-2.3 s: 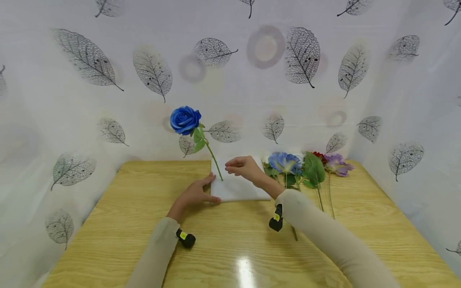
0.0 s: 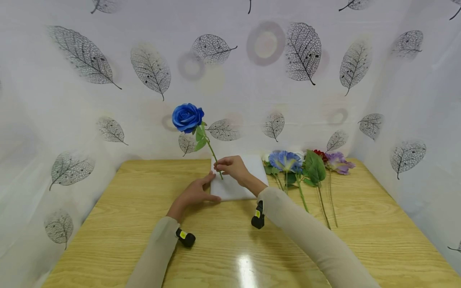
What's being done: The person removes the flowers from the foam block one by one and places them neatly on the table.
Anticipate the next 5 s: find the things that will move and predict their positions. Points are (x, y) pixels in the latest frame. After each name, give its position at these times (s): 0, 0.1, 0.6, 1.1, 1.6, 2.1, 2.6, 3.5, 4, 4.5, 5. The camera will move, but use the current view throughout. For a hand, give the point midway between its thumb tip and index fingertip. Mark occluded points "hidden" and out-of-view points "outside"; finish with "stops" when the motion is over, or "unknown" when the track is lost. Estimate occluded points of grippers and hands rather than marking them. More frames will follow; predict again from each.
blue rose with green stem: (202, 132) (203, 132) (207, 130) (209, 130) (210, 130) (210, 129) (209, 129) (210, 124) (214, 115) (218, 121) (228, 125)
right hand: (215, 165) (215, 165) (216, 164) (217, 164) (217, 164) (217, 163) (217, 163) (217, 158) (217, 156) (224, 160) (236, 164)

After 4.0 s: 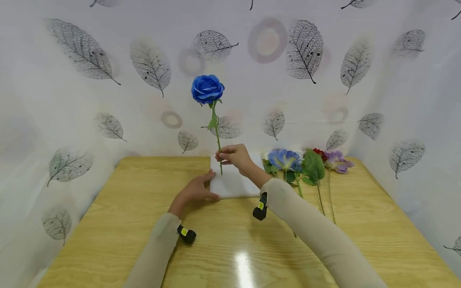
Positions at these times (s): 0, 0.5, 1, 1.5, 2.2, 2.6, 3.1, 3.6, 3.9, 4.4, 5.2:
blue rose with green stem: (214, 113) (218, 118) (228, 123) (236, 125) (259, 132) (278, 135) (296, 141) (317, 148) (327, 151) (340, 155) (356, 164)
right hand: (217, 153) (223, 158) (235, 162) (249, 166) (277, 173) (295, 179) (314, 184) (327, 189) (333, 191) (344, 194) (360, 201)

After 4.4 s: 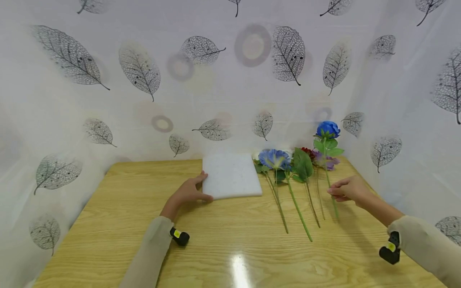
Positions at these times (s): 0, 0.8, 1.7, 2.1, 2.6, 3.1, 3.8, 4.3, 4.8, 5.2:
blue rose with green stem: (326, 153) (341, 160) (335, 169) (333, 169) (331, 169) stops
right hand: (331, 189) (346, 195) (342, 204) (340, 203) (337, 203) (334, 203) (332, 204) (330, 201) (329, 199) (328, 197)

